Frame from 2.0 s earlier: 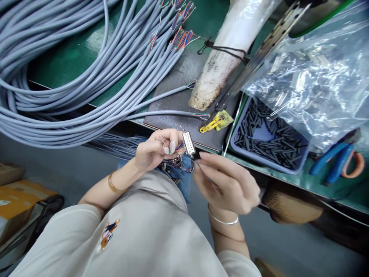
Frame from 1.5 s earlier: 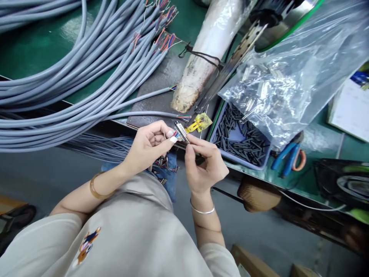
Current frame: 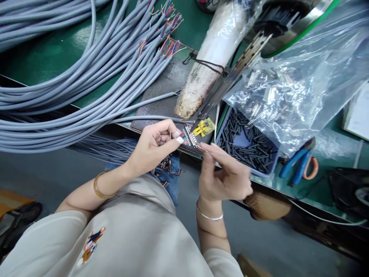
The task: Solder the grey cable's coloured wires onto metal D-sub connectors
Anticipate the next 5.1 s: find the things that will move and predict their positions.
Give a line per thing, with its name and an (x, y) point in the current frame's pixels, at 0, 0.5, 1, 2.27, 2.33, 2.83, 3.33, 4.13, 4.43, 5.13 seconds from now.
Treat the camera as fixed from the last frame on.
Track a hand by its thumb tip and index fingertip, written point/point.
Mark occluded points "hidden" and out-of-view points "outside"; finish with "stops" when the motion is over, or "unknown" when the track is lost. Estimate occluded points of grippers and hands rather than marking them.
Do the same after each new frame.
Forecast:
grey cable with metal D-sub connector: (188, 137) (188, 131) (188, 132) (189, 141) (187, 137) (190, 132) (190, 150) (186, 145) (187, 149) (185, 133)
thin silver solder wire: (216, 129) (219, 119) hidden hidden hidden (206, 122) (220, 126) (219, 134) (218, 137) hidden
left hand: (193, 143)/(176, 142) (187, 140)/(179, 141) (198, 140)/(179, 140) (185, 150)/(179, 151) (184, 143)/(177, 144) (187, 139)/(179, 140) (181, 157)/(181, 161) (177, 160)/(174, 156) (179, 162)/(176, 159) (186, 142)/(177, 143)
right hand: (205, 154)/(210, 152) (193, 145)/(196, 151) (193, 146)/(197, 152) (194, 148)/(196, 149) (192, 149)/(194, 149) (192, 146)/(195, 150) (195, 146)/(198, 150) unknown

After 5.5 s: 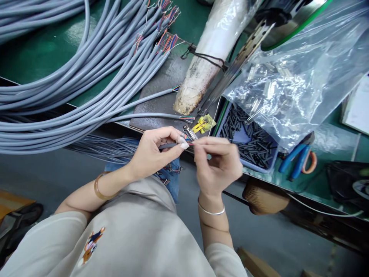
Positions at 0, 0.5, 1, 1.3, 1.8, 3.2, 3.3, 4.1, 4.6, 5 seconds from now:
grey cable with metal D-sub connector: (188, 135) (186, 129) (188, 127) (187, 129) (188, 127) (202, 198) (191, 170) (187, 153) (191, 155) (185, 138)
thin silver solder wire: hidden hidden (212, 116) (212, 116) (212, 116) (252, 120) (253, 121) (212, 128) (220, 142) (214, 120)
left hand: (191, 145)/(182, 146) (182, 137)/(176, 140) (185, 133)/(180, 136) (185, 135)/(178, 138) (181, 134)/(179, 141) (184, 199)/(183, 189) (185, 176)/(183, 170) (184, 162)/(184, 157) (184, 158)/(178, 154) (184, 148)/(175, 146)
right hand: (199, 143)/(204, 149) (189, 144)/(190, 148) (189, 139)/(192, 142) (188, 143)/(191, 150) (190, 137)/(192, 142) (238, 123)/(249, 130) (244, 126)/(255, 133) (197, 153)/(195, 160) (230, 168)/(254, 159) (192, 149)/(193, 152)

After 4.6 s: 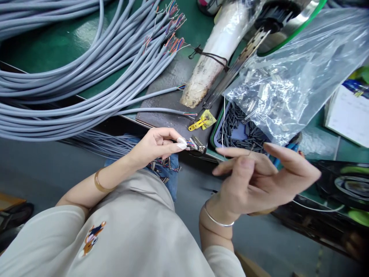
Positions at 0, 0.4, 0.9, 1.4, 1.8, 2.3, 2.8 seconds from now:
grey cable with metal D-sub connector: (195, 145) (189, 131) (190, 120) (191, 117) (191, 117) (190, 119) (189, 128)
thin silver solder wire: (223, 131) (216, 115) (211, 116) hidden hidden hidden (205, 128)
left hand: (190, 148)/(182, 146) (189, 139)/(180, 138) (186, 127)/(182, 129) (188, 125)/(182, 127) (188, 124)/(182, 127) (187, 127)/(181, 129) (185, 135)/(181, 138)
right hand: (232, 155)/(254, 142) (195, 142)/(196, 144) (195, 135)/(197, 137) (195, 131)/(197, 133) (194, 129)/(195, 130) (192, 132)/(196, 137) (189, 140)/(191, 143)

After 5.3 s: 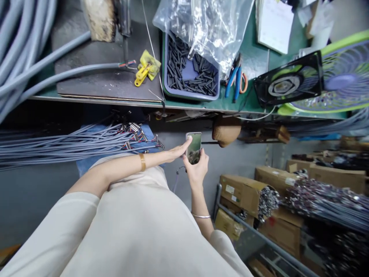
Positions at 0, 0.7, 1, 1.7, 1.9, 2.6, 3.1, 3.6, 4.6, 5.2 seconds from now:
smartphone: (193, 148) (192, 168) (193, 164) (192, 157) (191, 155) (190, 151) stops
left hand: (192, 137)/(199, 149) (191, 144)/(210, 169) (188, 140)/(211, 159) (185, 135)/(207, 148) (183, 133)/(206, 144) (180, 130)/(206, 141) stops
right hand: (184, 156)/(201, 149) (208, 177)/(206, 164) (199, 189)/(196, 175) (182, 185)/(183, 171) (187, 185)/(185, 169) (180, 184)/(179, 168) (203, 180)/(197, 166) (208, 179)/(200, 164) (197, 181)/(191, 165) (210, 181)/(204, 165)

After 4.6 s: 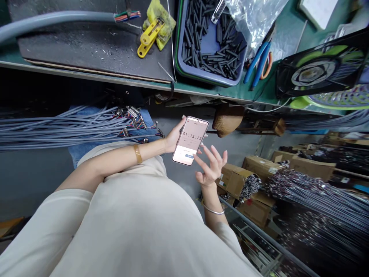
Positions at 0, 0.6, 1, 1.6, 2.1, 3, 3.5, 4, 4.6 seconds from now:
right hand: (197, 173)/(192, 156) (211, 175)/(205, 158) (207, 163)/(204, 152) (204, 167)/(198, 151) (212, 164)/(209, 150) (198, 150)/(197, 134) (226, 155)/(217, 138) (197, 164)/(194, 149) (214, 159)/(210, 145)

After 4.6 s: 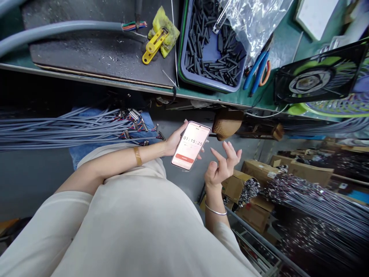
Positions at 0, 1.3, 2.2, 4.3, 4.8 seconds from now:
right hand: (214, 163)/(210, 149) (225, 138)/(225, 130) (224, 137)/(223, 130) unknown

